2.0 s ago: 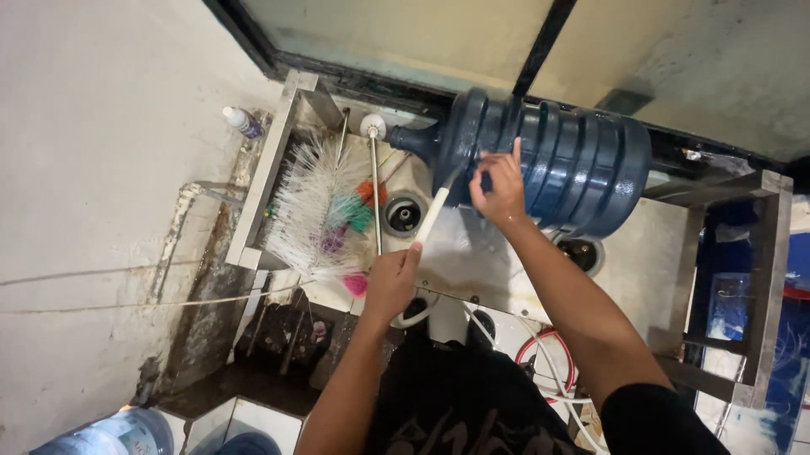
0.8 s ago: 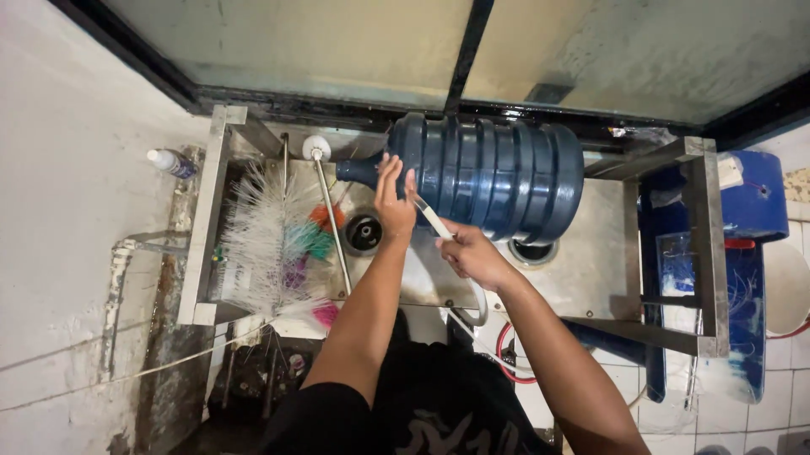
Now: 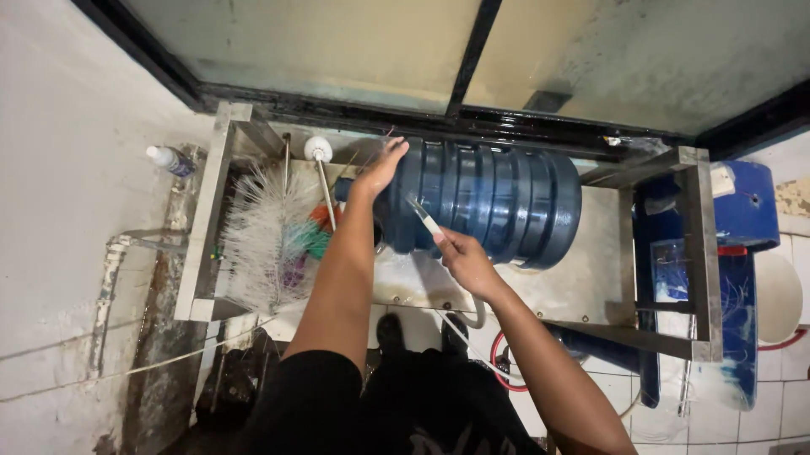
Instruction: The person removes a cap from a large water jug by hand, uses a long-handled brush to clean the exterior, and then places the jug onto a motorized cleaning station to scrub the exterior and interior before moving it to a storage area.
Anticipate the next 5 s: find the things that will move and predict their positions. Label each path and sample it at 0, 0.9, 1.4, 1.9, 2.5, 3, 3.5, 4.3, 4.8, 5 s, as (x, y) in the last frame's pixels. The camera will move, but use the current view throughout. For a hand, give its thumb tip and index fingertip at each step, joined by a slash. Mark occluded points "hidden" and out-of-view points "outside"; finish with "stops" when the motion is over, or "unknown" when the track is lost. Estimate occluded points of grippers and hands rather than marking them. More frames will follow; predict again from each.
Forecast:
large blue water jug: (473, 202) (478, 206) (469, 176) (485, 164) (471, 165) (474, 167) (473, 167) (484, 166) (472, 156) (462, 154)
white water hose: (434, 230) (429, 236) (425, 262) (435, 269) (383, 272) (372, 260) (375, 260) (437, 260) (464, 248) (456, 253)
left hand: (405, 144)/(401, 139) (388, 258)/(371, 218) (381, 252)/(379, 227) (348, 228)/(366, 226) (348, 214)/(352, 238) (353, 215)/(352, 237) (353, 230)/(347, 246) (397, 229)/(404, 221) (395, 213)/(402, 216) (420, 203)/(386, 193)
right hand: (436, 239)/(429, 226) (429, 246)/(432, 216) (426, 277)/(425, 247) (435, 277)/(437, 248) (387, 283)/(381, 257) (377, 271)/(372, 246) (379, 273)/(375, 248) (442, 269)/(443, 243) (467, 268)/(471, 241) (460, 267)/(461, 239)

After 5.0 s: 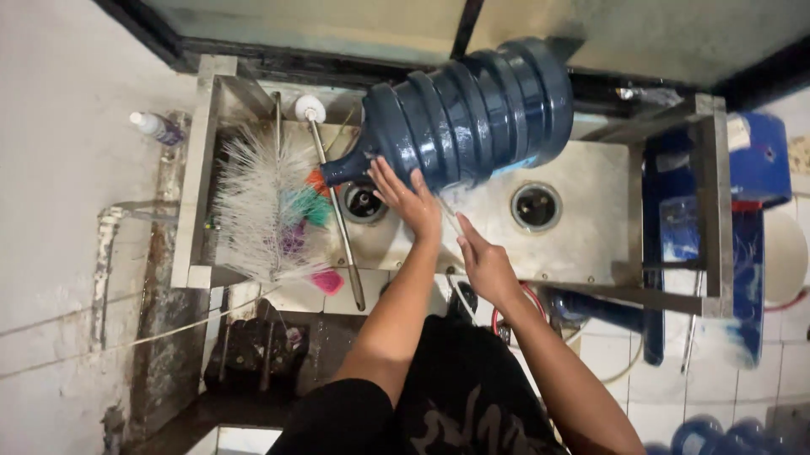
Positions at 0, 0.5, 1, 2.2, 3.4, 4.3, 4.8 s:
large blue water jug: (461, 119) (475, 131) (475, 154) (486, 185) (480, 158) (500, 164) (492, 162)
white water hose: (454, 224) (443, 217) (443, 200) (450, 241) (461, 227) (463, 201) (472, 201)
left hand: (416, 172)/(380, 162) (408, 160)/(376, 139) (420, 191)/(393, 171) (421, 189)/(391, 164) (447, 231)/(396, 200) (448, 208)/(430, 183) (437, 135)/(424, 116)
right hand: (458, 238)/(459, 209) (447, 229)/(443, 202) (447, 209)/(443, 179) (451, 246)/(468, 208) (463, 235)/(483, 206) (466, 212)/(467, 183) (472, 214)/(475, 185)

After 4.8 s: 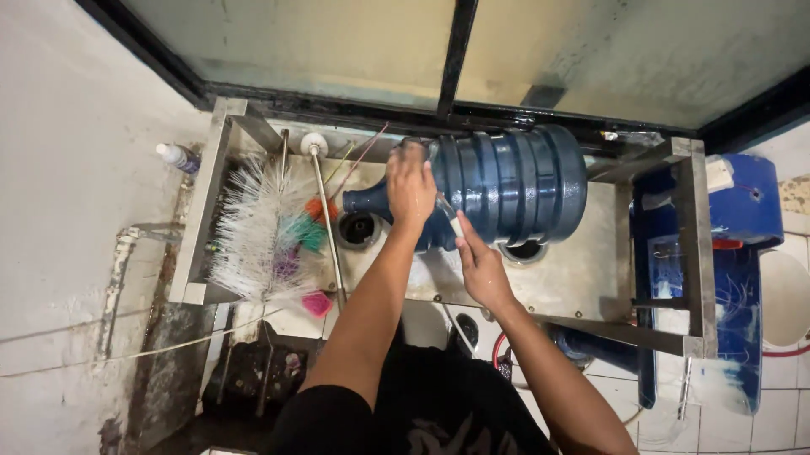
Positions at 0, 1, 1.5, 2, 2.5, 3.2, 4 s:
large blue water jug: (481, 190) (479, 197) (489, 196) (496, 194) (485, 196) (492, 197) (429, 181)
white water hose: (457, 227) (536, 234) (565, 254) (575, 254) (587, 253) (598, 244) (572, 265)
left hand: (427, 165)/(416, 146) (448, 192)/(431, 159) (518, 195)/(515, 163) (537, 244)/(547, 160) (493, 191)/(517, 165) (575, 244)/(589, 196) (509, 232)/(517, 207)
right hand: (457, 240)/(460, 212) (533, 244)/(542, 219) (567, 266)/(575, 238) (579, 268)/(579, 240) (587, 264)/(586, 237) (600, 253)/(600, 228) (571, 273)/(567, 245)

